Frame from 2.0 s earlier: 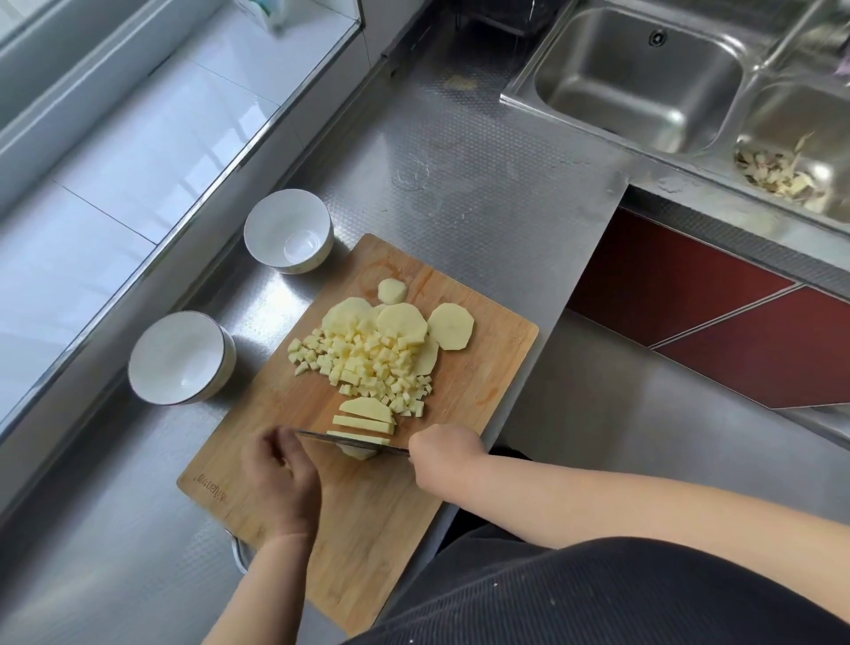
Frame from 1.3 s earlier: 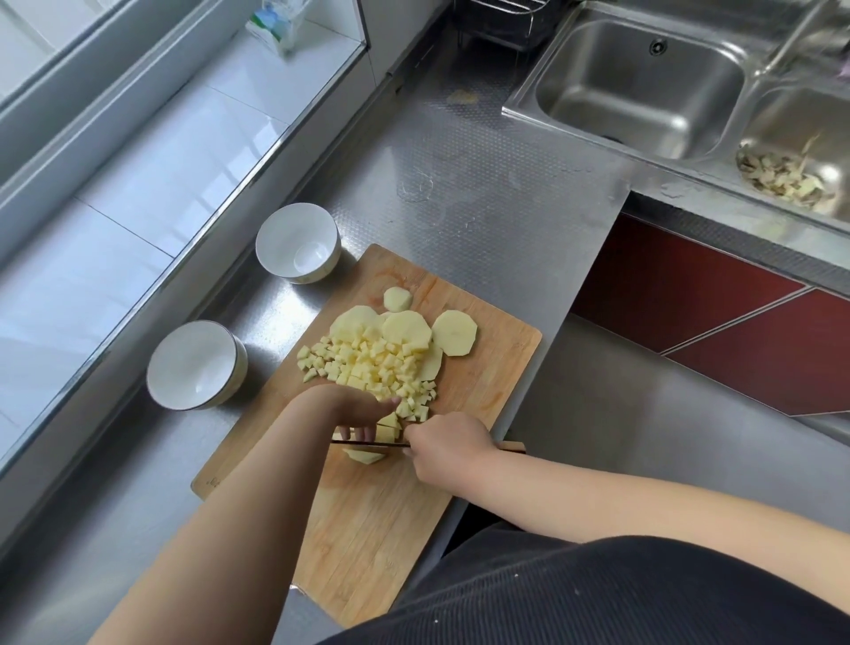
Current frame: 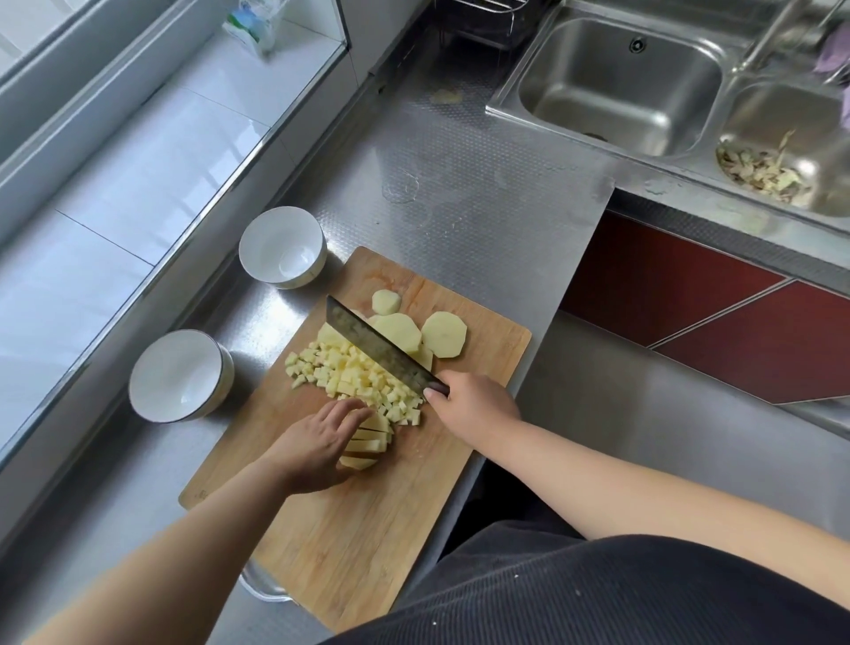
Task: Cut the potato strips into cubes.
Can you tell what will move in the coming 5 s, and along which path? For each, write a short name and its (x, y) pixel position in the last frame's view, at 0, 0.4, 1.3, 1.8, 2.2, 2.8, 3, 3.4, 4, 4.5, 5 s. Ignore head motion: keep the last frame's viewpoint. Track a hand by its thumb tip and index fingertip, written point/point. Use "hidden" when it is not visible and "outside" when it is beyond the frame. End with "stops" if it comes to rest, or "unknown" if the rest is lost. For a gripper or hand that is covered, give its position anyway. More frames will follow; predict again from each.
cleaver with wooden handle: (385, 351) (385, 345) (370, 357) (363, 363) (345, 400) (340, 425) (336, 425) (336, 423) (350, 410) (330, 437) (353, 425)
left hand: (362, 469)/(373, 405) (356, 471)/(375, 408) (373, 463)/(382, 405) (382, 451)/(347, 422) (379, 452)/(341, 432) (363, 462)/(358, 445) (357, 460)/(354, 442) (353, 459)/(348, 447) (357, 460)/(353, 453) (355, 460)/(351, 451) (355, 470)/(355, 454)
right hand: (428, 384)/(436, 393) (428, 381)/(438, 393) (415, 388)/(424, 395) (410, 393)/(418, 400) (398, 411)/(406, 413) (398, 430)/(406, 431) (397, 429)/(402, 430) (403, 428)/(406, 430) (400, 421)/(417, 426) (405, 442)/(407, 444) (408, 441)/(420, 443)

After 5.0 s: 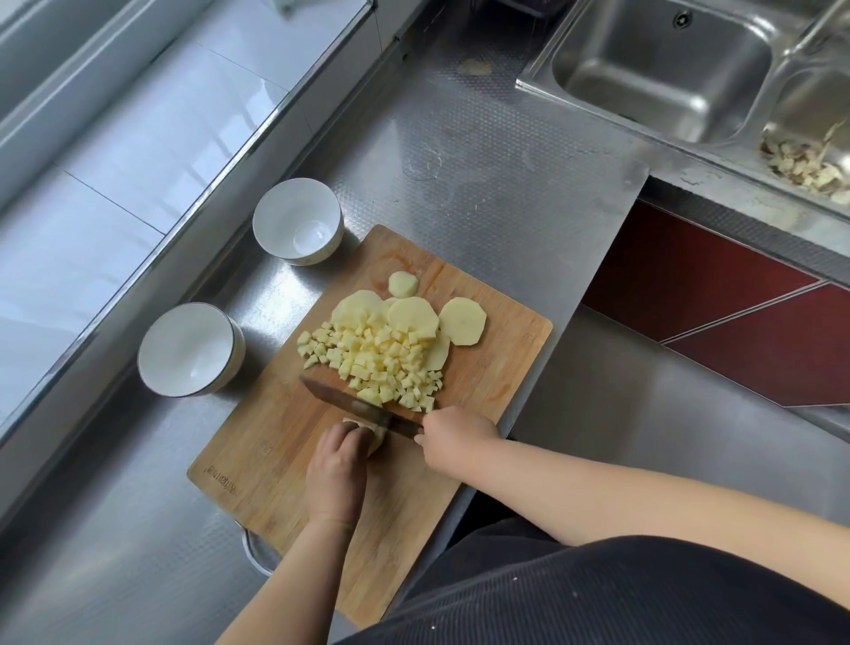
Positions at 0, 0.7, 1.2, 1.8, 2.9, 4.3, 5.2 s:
cleaver with wooden handle: (367, 410) (350, 425) (358, 425) (351, 432) (352, 441) (359, 434) (359, 429)
left hand: (366, 454)/(367, 438) (361, 451)/(358, 441) (359, 457)/(359, 442) (357, 463)/(354, 450) (356, 471)/(353, 451) (358, 457)/(329, 435) (355, 449)/(347, 455)
right hand: (423, 429)/(433, 432) (420, 437)/(422, 440) (420, 441)/(425, 442) (419, 446)/(423, 449) (422, 453)/(425, 454) (417, 448)/(429, 452) (412, 446)/(426, 449)

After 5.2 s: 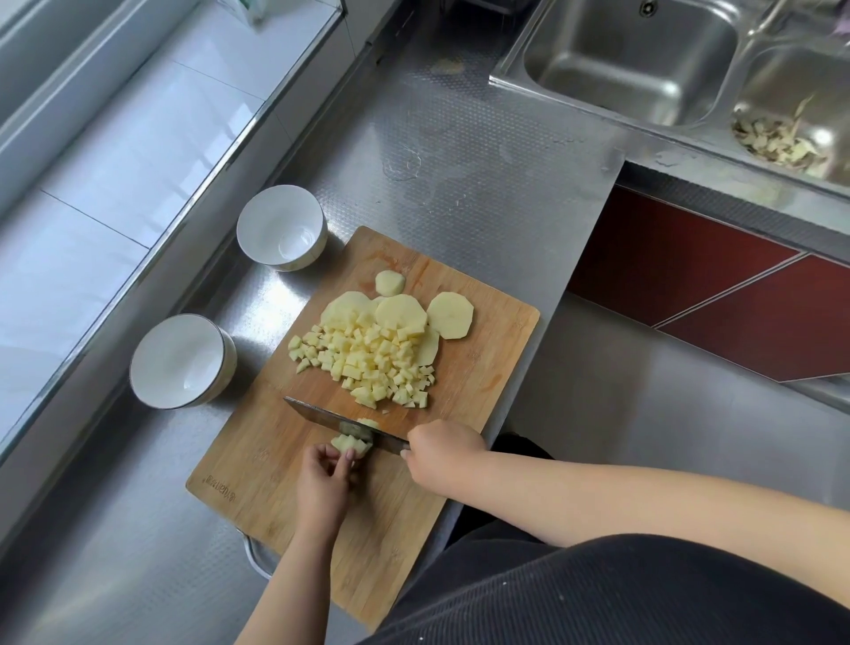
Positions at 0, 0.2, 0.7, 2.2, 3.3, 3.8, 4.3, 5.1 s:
cleaver with wooden handle: (353, 427) (347, 422) (332, 435) (346, 412) (365, 352) (368, 360) (399, 370) (455, 256)
bunch of potato strips: (352, 443) (353, 439) (347, 434) (352, 409) (356, 395) hidden hidden hidden
left hand: (351, 448)/(343, 454) (349, 449)/(344, 455) (342, 450)/(338, 453) (313, 452)/(314, 444) (349, 403)/(353, 401) (243, 393)/(245, 381) (388, 368)/(386, 367) (370, 299)/(337, 286)
right hand: (406, 441)/(422, 443) (401, 435)/(415, 440) (398, 449)/(403, 454) (399, 433)/(414, 437) (405, 380)/(428, 392) (410, 374)/(417, 335) (431, 407)/(437, 366) (488, 287)/(503, 284)

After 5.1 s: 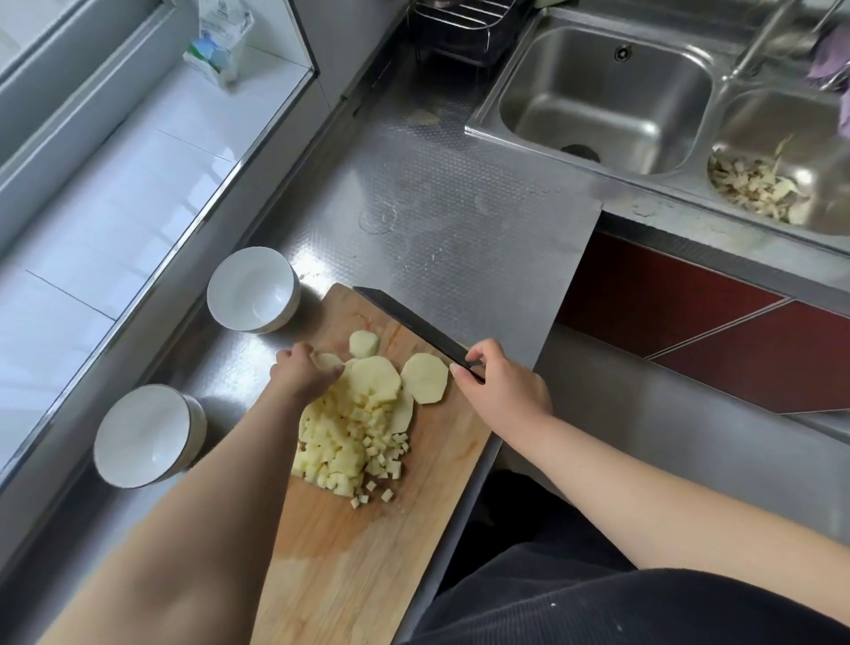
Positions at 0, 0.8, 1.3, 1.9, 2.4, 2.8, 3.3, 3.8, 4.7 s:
cleaver with wooden handle: (422, 328) (418, 328) (399, 345) (390, 379) (397, 389) (390, 397) (373, 413) (353, 415) (329, 480)
stack of round potato slices: (327, 364) (305, 353) (319, 366) (301, 378) (284, 392) (268, 458) (299, 528) (296, 528) (302, 547)
left hand: (342, 364)/(310, 348) (298, 345)/(302, 332) (309, 370)/(300, 353) (301, 397)/(292, 381) (273, 411)/(260, 391) (244, 473)/(245, 456) (329, 526)/(284, 497) (314, 529)/(284, 503) (328, 547)/(289, 528)
right hand: (456, 362)/(474, 356) (452, 354)/(470, 348) (439, 373)/(442, 357) (431, 414)/(417, 380) (437, 431)/(432, 395) (430, 438)/(426, 404) (416, 452)/(411, 418) (404, 451)/(396, 423) (371, 504)/(372, 481)

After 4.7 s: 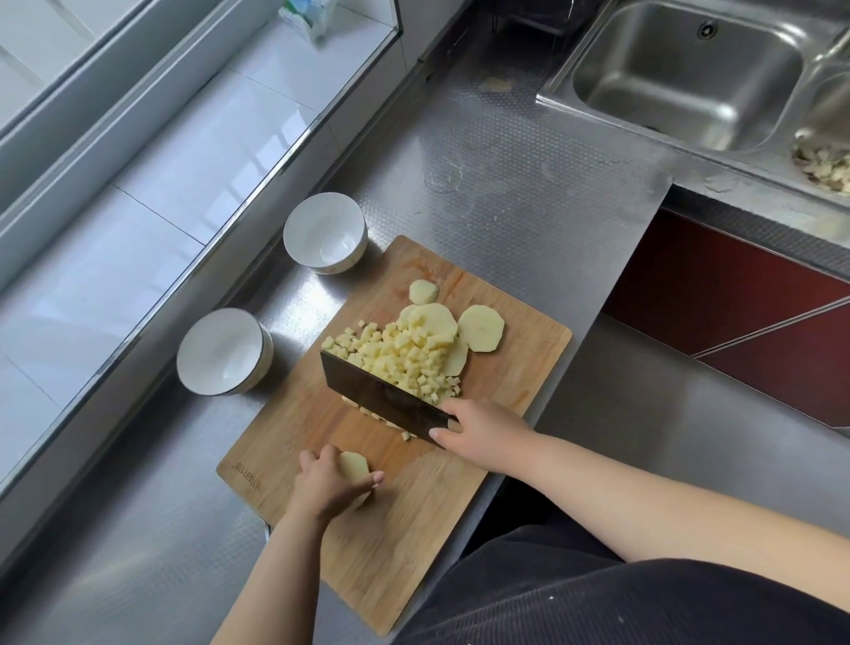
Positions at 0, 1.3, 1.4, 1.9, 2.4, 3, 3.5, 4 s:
cleaver with wooden handle: (390, 402) (378, 424) (382, 420) (387, 422) (386, 409) (377, 415) (363, 426) (365, 426)
stack of round potato slices: (353, 469) (368, 462) (366, 461) (364, 461) (378, 441) stops
left hand: (379, 470)/(342, 452) (377, 476)/(359, 427) (374, 476)/(347, 430) (375, 479)/(342, 438) (382, 465)/(363, 432) (371, 467)/(371, 451) (363, 444)/(367, 427) (362, 450)/(366, 428)
right hand: (429, 425)/(429, 410) (420, 443)/(426, 431) (422, 439)/(426, 428) (430, 439)/(431, 432) (438, 415)/(448, 418) (432, 424)/(434, 419) (428, 432)/(425, 428) (455, 441)/(440, 436)

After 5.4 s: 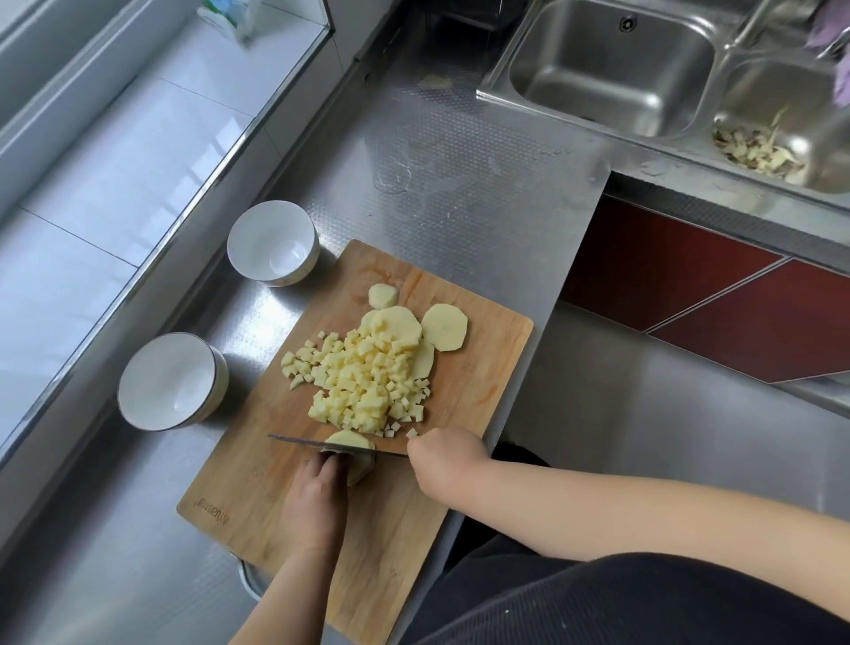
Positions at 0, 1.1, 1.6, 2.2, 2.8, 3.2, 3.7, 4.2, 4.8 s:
cleaver with wooden handle: (345, 448) (343, 458) (351, 452) (337, 465) (347, 464) (349, 449) (362, 481) (377, 434) (362, 370)
left hand: (337, 492)/(342, 470) (335, 494)/(340, 474) (337, 492)/(338, 474) (333, 505)/(336, 479) (337, 501)/(339, 478) (258, 444)/(259, 442) (337, 475)/(337, 477) (291, 388)/(303, 376) (359, 483)/(366, 417)
right hand: (434, 450)/(427, 453) (436, 462)/(431, 476) (421, 454)/(425, 444) (433, 467)/(429, 482) (415, 461)/(427, 471) (424, 438)/(423, 435) (458, 469)/(451, 463) (446, 438)/(452, 425) (421, 393)/(424, 388)

